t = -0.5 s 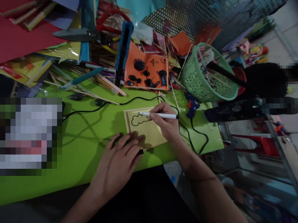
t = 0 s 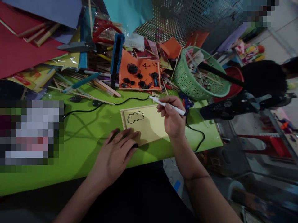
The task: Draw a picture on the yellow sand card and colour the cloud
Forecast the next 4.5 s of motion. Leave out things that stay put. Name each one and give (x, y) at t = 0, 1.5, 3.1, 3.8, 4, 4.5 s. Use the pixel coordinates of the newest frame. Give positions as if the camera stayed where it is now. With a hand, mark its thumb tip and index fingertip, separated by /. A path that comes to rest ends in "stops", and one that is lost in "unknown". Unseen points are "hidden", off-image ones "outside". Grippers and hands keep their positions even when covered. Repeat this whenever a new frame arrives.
white marker pen: (168, 106) (175, 127) (176, 125) (168, 116) (169, 117) (167, 118)
black marker cap: (135, 146) (117, 93) hidden (117, 104) (117, 104) hidden
left hand: (135, 148)/(137, 147) (119, 94)/(118, 88) unknown
right hand: (166, 104)/(162, 102) (178, 125)/(169, 123) (181, 124)/(172, 123) (164, 114)/(163, 115) (164, 115)/(163, 116) (162, 116)/(160, 117)

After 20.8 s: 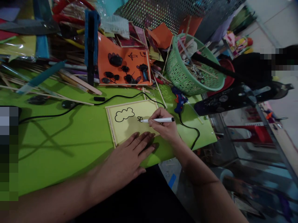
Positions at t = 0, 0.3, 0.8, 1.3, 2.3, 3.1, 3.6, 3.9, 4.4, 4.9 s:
white marker pen: (158, 120) (158, 121) (156, 121) (156, 120) (155, 119) (170, 116) (181, 119) (177, 119) (165, 120) (159, 120)
left hand: (147, 168)/(156, 145) (148, 167)/(156, 145) (148, 167)/(156, 145) (147, 167)/(156, 145) (147, 167)/(156, 145) (145, 149)/(152, 132) (112, 109)/(110, 107) (111, 108)/(109, 107) (110, 106)/(107, 107) (109, 106)/(107, 107)
right hand: (149, 121)/(153, 121) (149, 121)/(153, 122) (147, 122)/(151, 122) (147, 120)/(151, 121) (146, 119)/(150, 120) (162, 113)/(164, 113) (175, 116)/(176, 115) (174, 119)/(172, 115) (160, 119)/(158, 114) (150, 119)/(153, 119)

